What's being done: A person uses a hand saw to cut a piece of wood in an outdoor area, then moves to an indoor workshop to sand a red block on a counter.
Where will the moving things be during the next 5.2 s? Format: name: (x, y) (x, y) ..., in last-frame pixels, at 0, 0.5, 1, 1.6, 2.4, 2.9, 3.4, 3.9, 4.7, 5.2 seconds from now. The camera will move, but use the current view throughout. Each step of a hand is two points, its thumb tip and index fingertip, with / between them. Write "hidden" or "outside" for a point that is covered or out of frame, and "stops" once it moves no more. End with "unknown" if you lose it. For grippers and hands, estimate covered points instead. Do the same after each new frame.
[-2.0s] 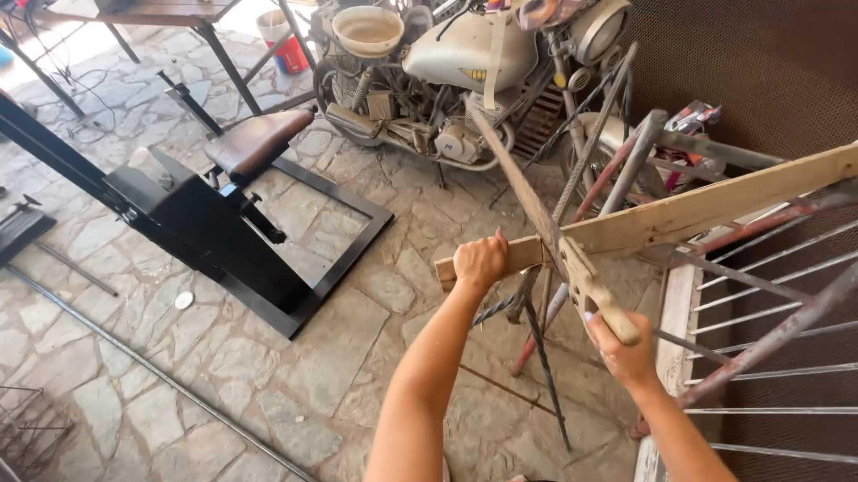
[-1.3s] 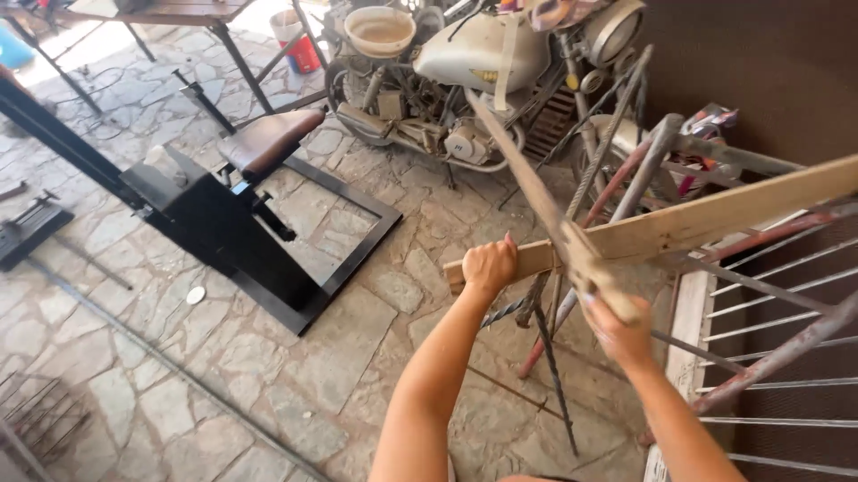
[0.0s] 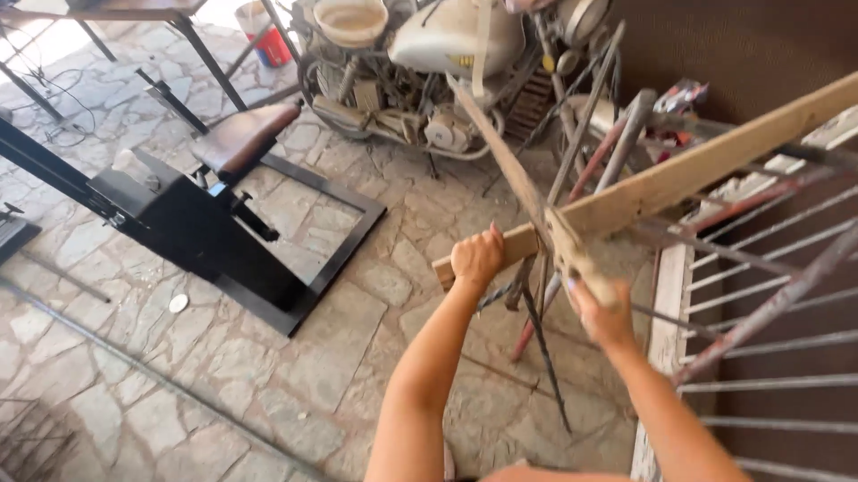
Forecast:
hand saw with wooden handle: (542, 214) (557, 228) (550, 217) (559, 246) (559, 247) (547, 223) (560, 248) (542, 211) (546, 219) (577, 244)
long wooden plank: (662, 185) (663, 190) (666, 187) (666, 193) (669, 202) (660, 180) (663, 192) (663, 185) (665, 190) (665, 201)
left hand: (496, 228)/(490, 245) (500, 222)/(495, 233) (498, 222)/(489, 249) (494, 222)/(487, 244) (494, 223)/(486, 244) (491, 224)/(485, 242) (491, 221)/(485, 240) (492, 223)/(486, 241) (499, 233)/(487, 249) (518, 253)/(497, 262)
right hand: (569, 282)/(571, 307) (603, 340)/(610, 343) (583, 285)/(585, 309) (603, 348)/(618, 370) (599, 343)/(603, 367) (576, 300)/(577, 322) (594, 345)/(587, 369) (570, 281)/(580, 316) (576, 303)/(583, 329) (653, 331)/(648, 294)

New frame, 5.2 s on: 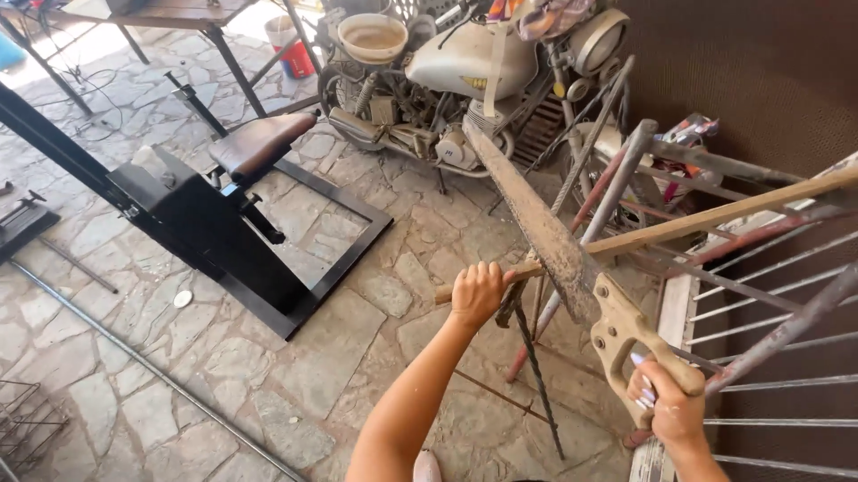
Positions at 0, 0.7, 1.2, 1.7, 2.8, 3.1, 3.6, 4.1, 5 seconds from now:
hand saw with wooden handle: (571, 268) (611, 298) (584, 307) (577, 293) (534, 239) (531, 232) (525, 221) (564, 290) (542, 260)
long wooden plank: (662, 232) (651, 237) (650, 237) (649, 229) (637, 218) (639, 215) (636, 207) (655, 205) (641, 215)
left hand: (513, 272)/(492, 280) (497, 301)/(499, 283) (520, 298)/(498, 286) (515, 273)/(487, 279) (492, 241)/(483, 263) (492, 240)/(481, 264) (483, 235)/(483, 263) (484, 238)/(482, 262) (481, 243)/(479, 270)
right hand: (642, 360)/(639, 322) (673, 427)/(673, 448) (648, 426)/(650, 437) (643, 410)/(639, 367) (557, 314)/(560, 333) (557, 298)/(565, 317) (560, 286)/(562, 310) (611, 397)/(601, 396) (581, 325)/(583, 299)

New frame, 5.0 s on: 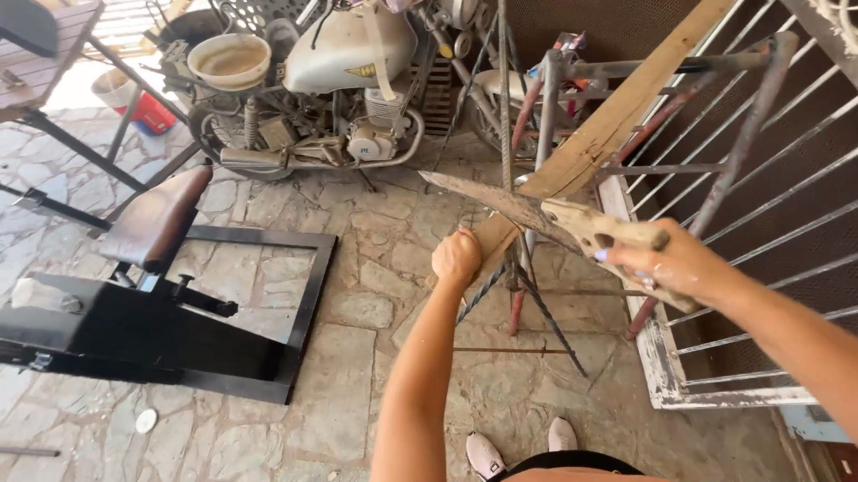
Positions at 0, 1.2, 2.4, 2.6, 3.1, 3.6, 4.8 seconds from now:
hand saw with wooden handle: (543, 220) (504, 198) (506, 193) (520, 207) (497, 182) (494, 182) (462, 201)
long wooden plank: (595, 141) (596, 134) (603, 132) (599, 137) (601, 144) (596, 146) (522, 203)
left hand: (461, 227)/(469, 254) (459, 229)/(461, 252) (459, 224)/(461, 245) (457, 224)/(460, 246) (461, 221)/(463, 243) (461, 225)/(461, 233) (447, 241)/(455, 250)
right hand: (609, 263)/(595, 238) (542, 232)/(556, 241) (549, 238)/(560, 254) (582, 258)/(590, 276) (531, 218)/(541, 232) (538, 203)/(549, 214) (539, 260)/(529, 256)

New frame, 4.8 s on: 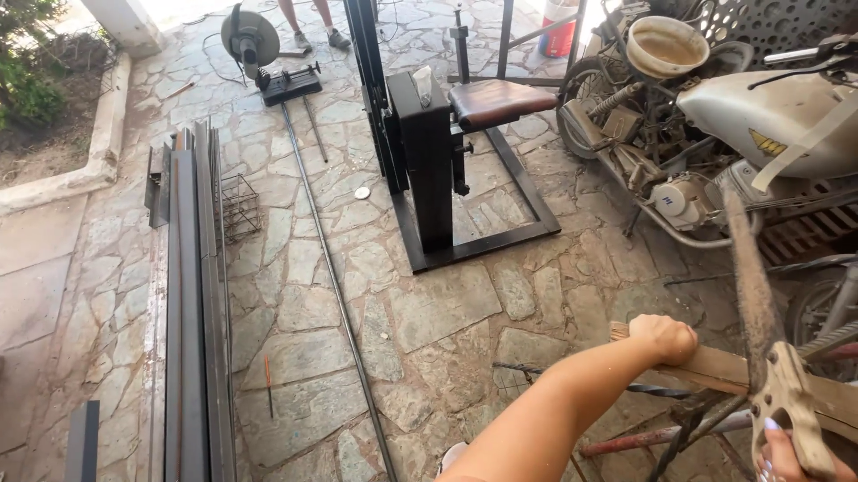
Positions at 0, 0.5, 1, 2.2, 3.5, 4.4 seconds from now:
hand saw with wooden handle: (761, 321) (774, 344) (776, 351) (807, 403) (781, 378) (792, 397)
long wooden plank: (811, 395) outside outside outside outside outside
left hand: (690, 330)/(680, 344) (693, 335)/(675, 358) (694, 338)/(674, 363) (711, 358)/(694, 373) (695, 355)/(684, 368) (687, 345)/(678, 366)
right hand: (762, 445)/(759, 429) (822, 418)/(823, 453) (830, 367)/(854, 397) outside outside outside

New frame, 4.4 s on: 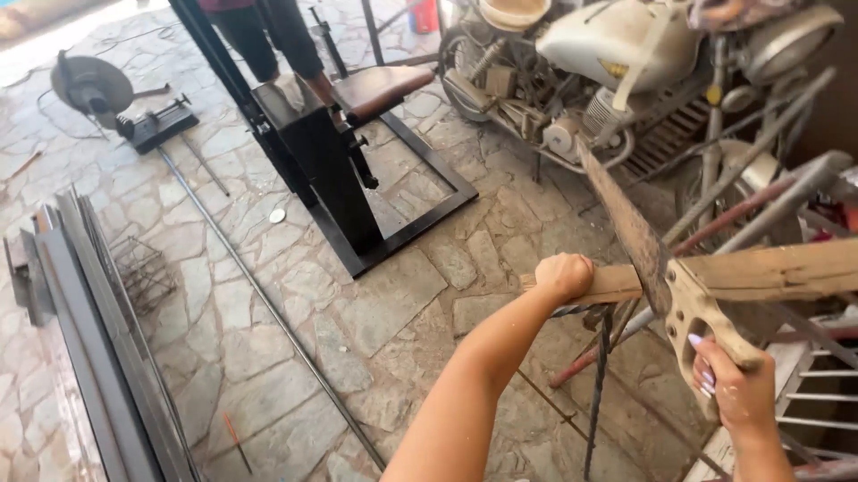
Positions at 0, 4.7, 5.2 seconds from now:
left hand: (581, 257)/(581, 279) (577, 256)/(563, 271) (575, 258)/(560, 271)

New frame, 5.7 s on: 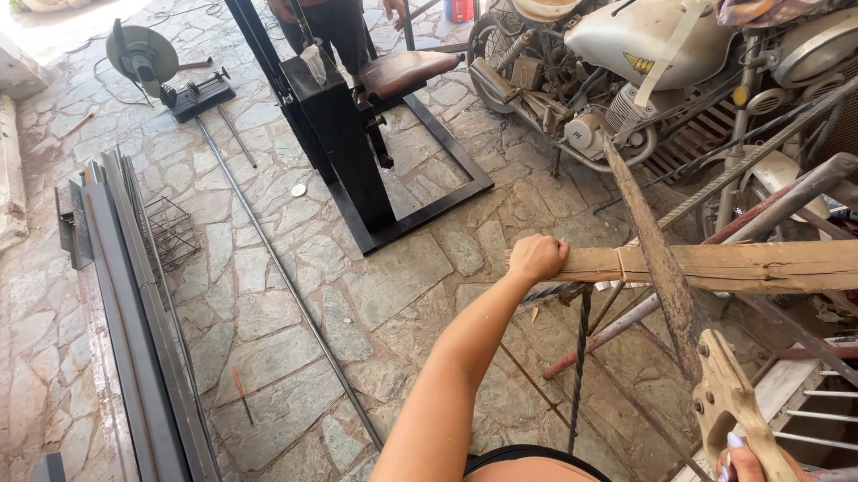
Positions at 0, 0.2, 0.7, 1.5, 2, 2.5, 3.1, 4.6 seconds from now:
hand saw with wooden handle: (684, 316) (687, 318) (684, 319) (684, 320) (682, 320) (680, 320) (679, 321) (644, 276)
long wooden plank: (737, 266) (738, 267) (736, 267) (739, 267) (737, 268) (737, 268) (738, 267) (768, 262)
right hand: (737, 437)/(724, 410) (736, 433)/(726, 465) (741, 448)/(730, 444) (725, 454)/(725, 433) (722, 446)/(715, 458) (719, 445)/(705, 470) (708, 453)/(708, 439) (660, 369)/(655, 388)

